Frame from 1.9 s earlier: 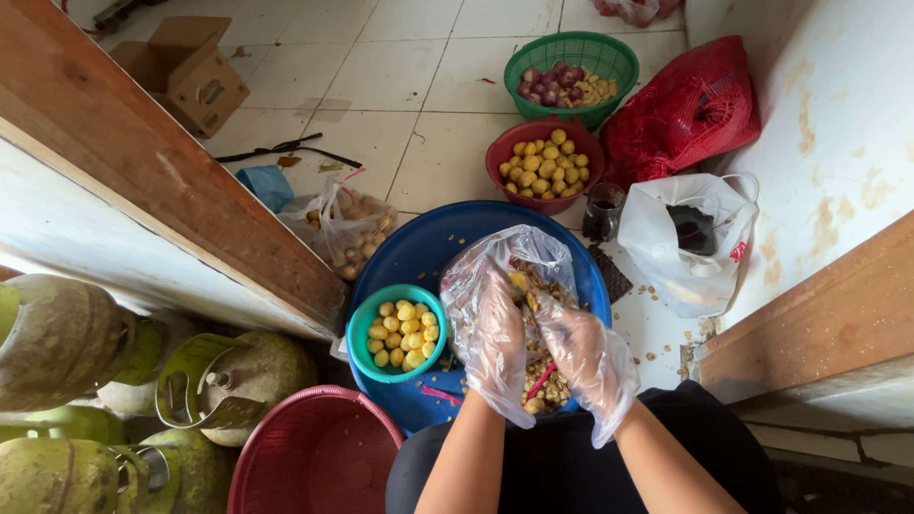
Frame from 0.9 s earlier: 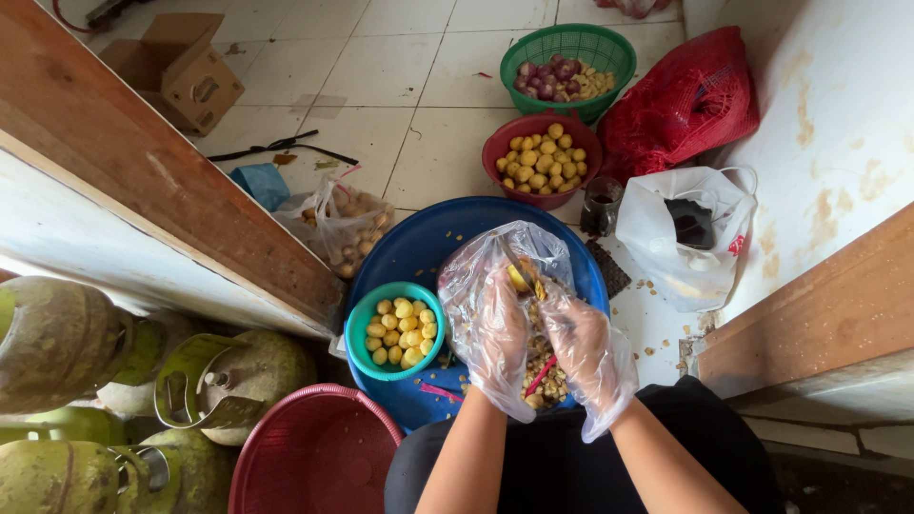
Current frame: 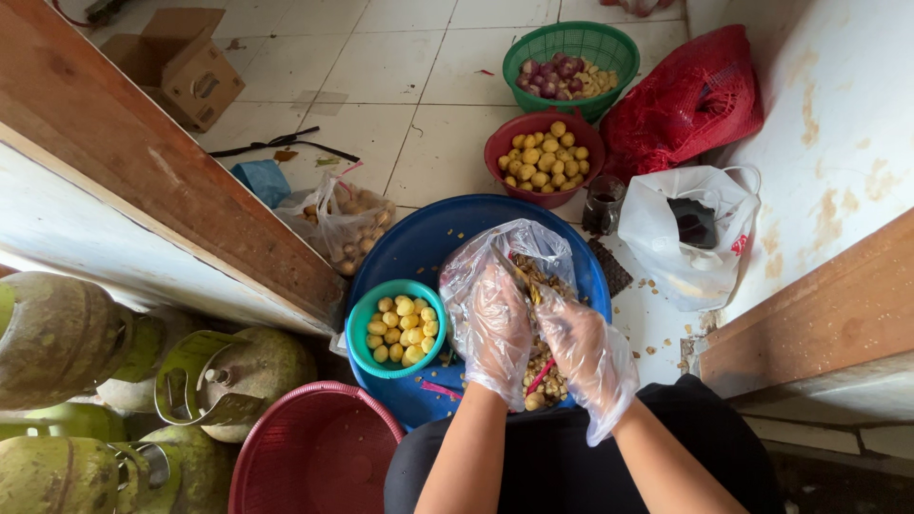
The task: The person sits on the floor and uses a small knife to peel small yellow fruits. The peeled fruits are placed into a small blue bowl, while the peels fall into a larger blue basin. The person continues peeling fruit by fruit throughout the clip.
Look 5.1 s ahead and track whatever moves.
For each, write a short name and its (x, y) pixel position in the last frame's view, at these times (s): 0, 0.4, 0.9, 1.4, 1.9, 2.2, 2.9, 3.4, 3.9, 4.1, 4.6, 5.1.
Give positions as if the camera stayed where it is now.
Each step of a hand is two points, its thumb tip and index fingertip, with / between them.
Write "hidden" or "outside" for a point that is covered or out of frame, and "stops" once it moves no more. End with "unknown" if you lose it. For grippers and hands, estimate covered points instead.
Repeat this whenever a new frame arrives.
small knife: (510, 266) (512, 270) (498, 275) (517, 274) (509, 271) (502, 276) (519, 269) (532, 264) (514, 264) (513, 266) (524, 265) (511, 265)
left hand: (514, 283)/(512, 261) (506, 279)/(524, 289) (510, 281)/(518, 274) (500, 269)/(523, 284) (500, 283)/(523, 281) (498, 285)/(519, 280) (509, 270)/(537, 273) (515, 275)/(539, 288) (530, 295)/(521, 269) (530, 299)/(514, 263) (529, 291)/(510, 260) (519, 291)/(517, 268)
right hand: (535, 312)/(533, 311) (543, 314)/(535, 309) (533, 315)/(527, 303) (538, 315)/(532, 310) (537, 305)/(529, 287) (537, 316)/(531, 302) (558, 300)/(534, 288) (557, 295)/(550, 318) (551, 309)/(541, 278) (550, 305)/(540, 279) (550, 304)/(541, 302) (545, 310)/(536, 289)

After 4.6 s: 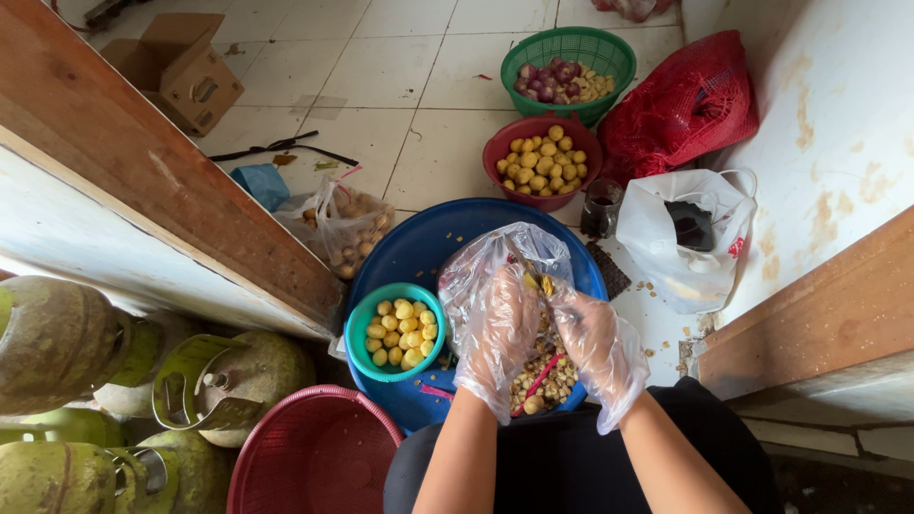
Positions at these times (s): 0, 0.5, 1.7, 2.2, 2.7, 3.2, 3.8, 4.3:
small knife: (526, 267) (512, 266) (519, 261) (516, 263) (535, 261) (507, 266) (509, 274) (528, 269)
left hand: (531, 293)/(512, 261) (520, 292)/(519, 269) (522, 290)/(535, 283) (514, 283)/(527, 270) (531, 289)/(537, 276) (507, 277)/(531, 277) (493, 276)/(518, 276) (505, 278)/(529, 286)
right hand: (551, 305)/(542, 303) (547, 311)/(538, 290) (548, 299)/(533, 276) (548, 312)/(540, 300) (563, 293)/(544, 301) (542, 306)/(534, 286) (540, 317)/(532, 311) (553, 309)/(553, 322)

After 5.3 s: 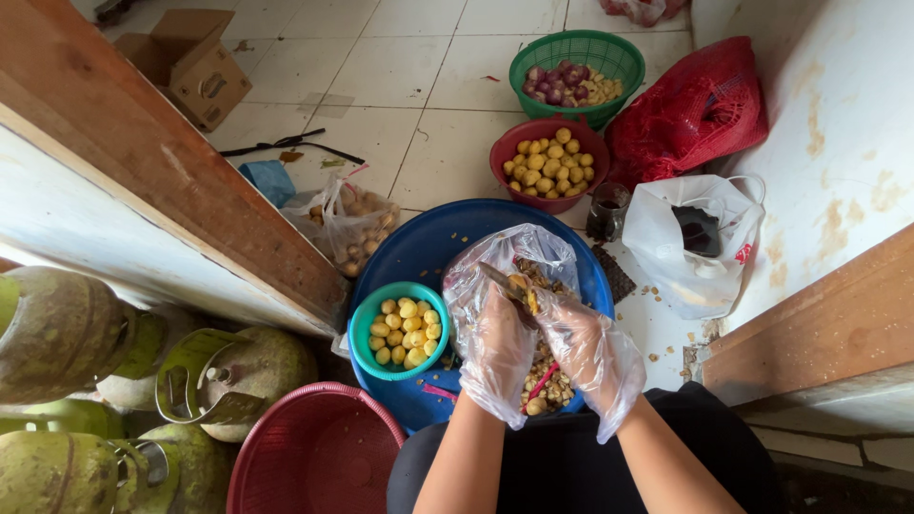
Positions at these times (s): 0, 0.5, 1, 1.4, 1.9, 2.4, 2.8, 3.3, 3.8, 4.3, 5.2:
small knife: (501, 280) (494, 286) (511, 279) (500, 284) (493, 286) (504, 281) (504, 280) (506, 283) (512, 274) (530, 268) (493, 282)
left hand: (502, 275)/(517, 279) (494, 284)/(518, 283) (515, 283)/(531, 292) (496, 287)/(515, 267) (496, 291)/(515, 280) (496, 281)/(520, 276) (502, 286)/(521, 277) (497, 274)/(520, 274) (495, 276)/(519, 273) (518, 271)/(538, 285) (491, 275)/(517, 277)
right hand: (539, 319)/(531, 304) (537, 320)/(527, 304) (546, 317)/(536, 306) (537, 321)/(529, 308) (533, 319)/(524, 305) (543, 325)/(535, 317) (539, 321)/(534, 314) (543, 326)/(539, 319) (544, 320)/(541, 320) (555, 309)/(548, 311) (537, 317)/(529, 301)

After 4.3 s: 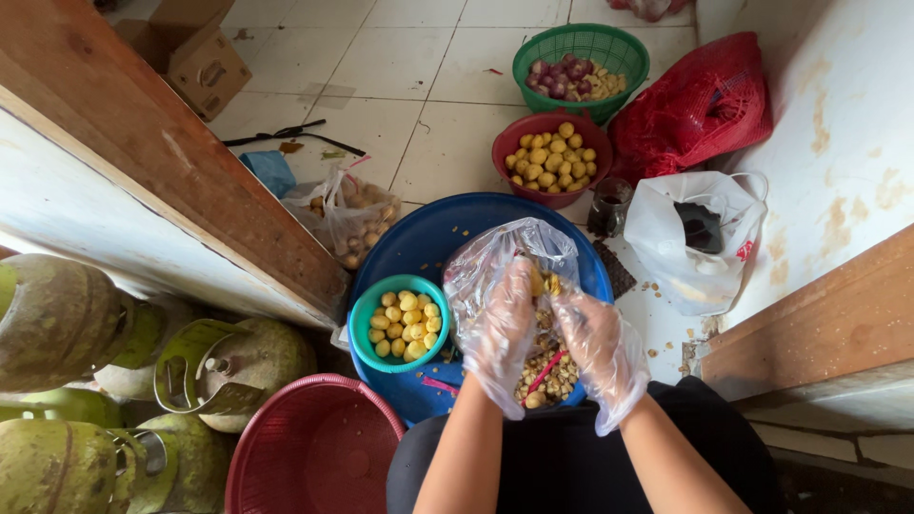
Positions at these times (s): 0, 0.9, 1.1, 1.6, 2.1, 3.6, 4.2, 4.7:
small knife: (533, 261) (496, 275) (497, 274) (508, 274) (534, 265) (489, 298) (494, 283) (499, 283)
small yellow fruit: (534, 283) (515, 276) (516, 276) (521, 279) (535, 290) (502, 292) (510, 294) (510, 286)
left hand: (522, 264)/(541, 279) (494, 268)/(519, 270) (494, 269)/(520, 270) (498, 262)/(526, 279) (517, 263)/(526, 300) (484, 292)/(506, 285) (485, 289)/(511, 278) (495, 281)/(518, 279)
right hand: (558, 302)/(551, 305) (540, 310)/(532, 294) (541, 308)/(532, 290) (544, 316)/(539, 302) (556, 304)/(554, 302) (531, 332)/(512, 310) (531, 320)/(518, 301) (542, 322)/(531, 305)

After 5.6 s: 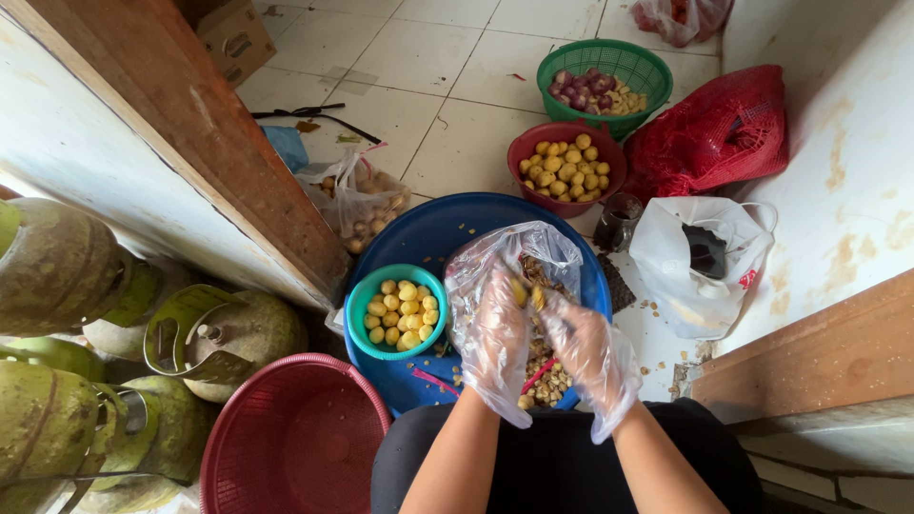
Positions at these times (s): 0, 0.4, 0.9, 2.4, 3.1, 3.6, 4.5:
small knife: (516, 276) (529, 269) (495, 288) (508, 276) (530, 269) (523, 274) (496, 284)
left hand: (508, 286)/(527, 281) (511, 279)/(531, 291) (494, 273)/(513, 278) (504, 285)/(527, 281) (504, 278)/(530, 278) (497, 265)/(520, 273) (490, 280)/(515, 270)

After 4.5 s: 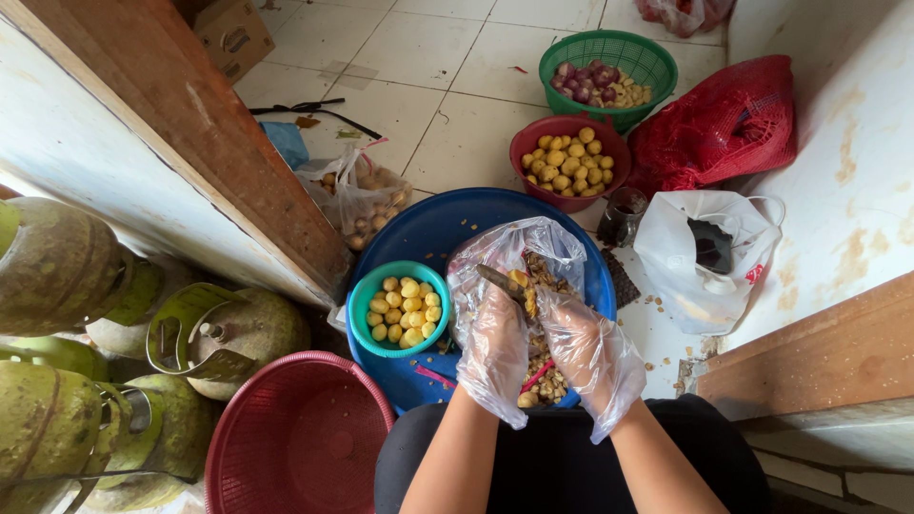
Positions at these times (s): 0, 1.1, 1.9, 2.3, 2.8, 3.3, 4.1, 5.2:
small knife: (500, 281) (499, 282) (518, 274) (526, 271) (515, 274) (503, 278) (516, 273) (504, 277)
small yellow fruit: (517, 281) (516, 280) (525, 288) (532, 295) (526, 278) (518, 282) (518, 292) (518, 273)
left hand: (494, 277)/(519, 267) (505, 290)/(517, 269) (508, 274)/(523, 264) (522, 277)/(534, 287) (508, 276)/(532, 281) (509, 278)/(524, 277) (507, 272)/(511, 276) (498, 279)/(522, 267)
right hand: (546, 314)/(539, 296) (540, 317)/(534, 301) (549, 318)/(545, 309) (553, 317)/(545, 298) (545, 318)/(541, 308) (538, 317)/(534, 297) (544, 317)/(536, 322) (544, 318)/(537, 298)

